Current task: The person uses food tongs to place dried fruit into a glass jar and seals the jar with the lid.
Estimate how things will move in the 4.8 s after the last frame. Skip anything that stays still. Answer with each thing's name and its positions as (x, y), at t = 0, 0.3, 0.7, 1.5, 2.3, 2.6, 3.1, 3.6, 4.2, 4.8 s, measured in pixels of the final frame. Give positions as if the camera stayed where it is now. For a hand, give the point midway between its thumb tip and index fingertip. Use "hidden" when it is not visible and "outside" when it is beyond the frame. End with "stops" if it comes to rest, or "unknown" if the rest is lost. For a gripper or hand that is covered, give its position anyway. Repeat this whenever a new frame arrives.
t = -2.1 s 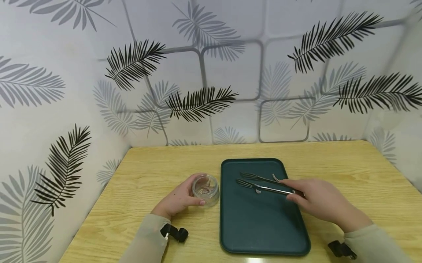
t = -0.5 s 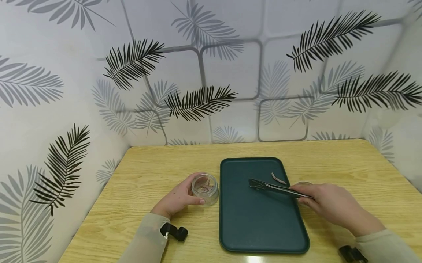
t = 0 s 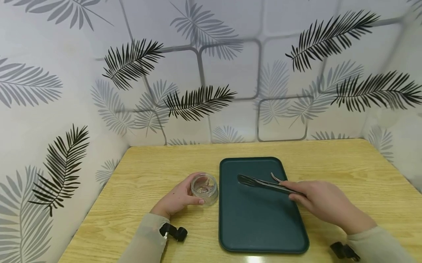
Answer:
metal food tongs: (272, 186) (263, 182) (247, 179) (231, 180) (251, 177) (264, 177) (284, 180) (298, 182) (302, 184) (295, 182)
small dried fruit piece: (245, 181) (237, 176) (220, 175) hidden hidden hidden hidden hidden hidden hidden
right hand: (280, 186) (272, 182) (256, 180) (242, 180) (260, 179) (271, 178) (290, 181) (302, 184) (304, 185) (298, 184)

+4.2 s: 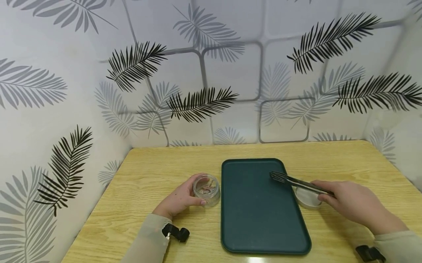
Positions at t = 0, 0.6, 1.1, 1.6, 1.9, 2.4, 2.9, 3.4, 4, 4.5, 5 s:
metal food tongs: (304, 185) (297, 183) (280, 181) (262, 180) (247, 180) (233, 181) (235, 181) (264, 167) (321, 167) (335, 173) (339, 181)
curved dried fruit strip: (278, 178) (270, 177) (254, 175) (235, 174) (220, 175) (207, 178) hidden hidden hidden hidden hidden
right hand: (307, 186) (300, 185) (287, 182) (270, 181) (257, 181) (244, 181) (244, 180) (270, 169) (321, 168) (337, 176) (334, 182)

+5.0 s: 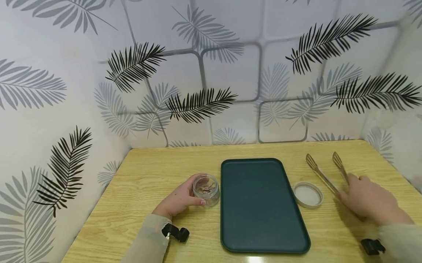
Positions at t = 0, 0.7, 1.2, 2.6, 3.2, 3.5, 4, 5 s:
metal food tongs: (337, 180) (345, 184) stops
white jar lid: (308, 195) (307, 192) (306, 190) (302, 183) (303, 182) (299, 177) (259, 183) (220, 187)
right hand: (332, 182) (312, 188) (309, 184) (291, 173) (289, 174) (285, 170) (249, 175) (216, 178)

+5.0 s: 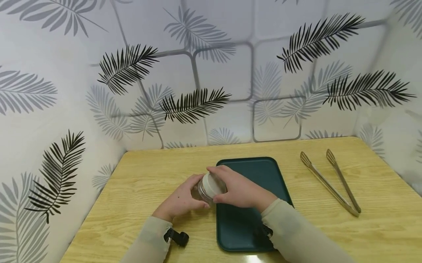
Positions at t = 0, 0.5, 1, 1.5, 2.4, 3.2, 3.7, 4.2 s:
white jar lid: (214, 186) (210, 190) (210, 190) (210, 187) (210, 187) (210, 190) (208, 189) (204, 189)
right hand: (211, 178) (207, 185) (207, 185) (207, 181) (207, 180) (207, 186) (205, 184) (206, 181)

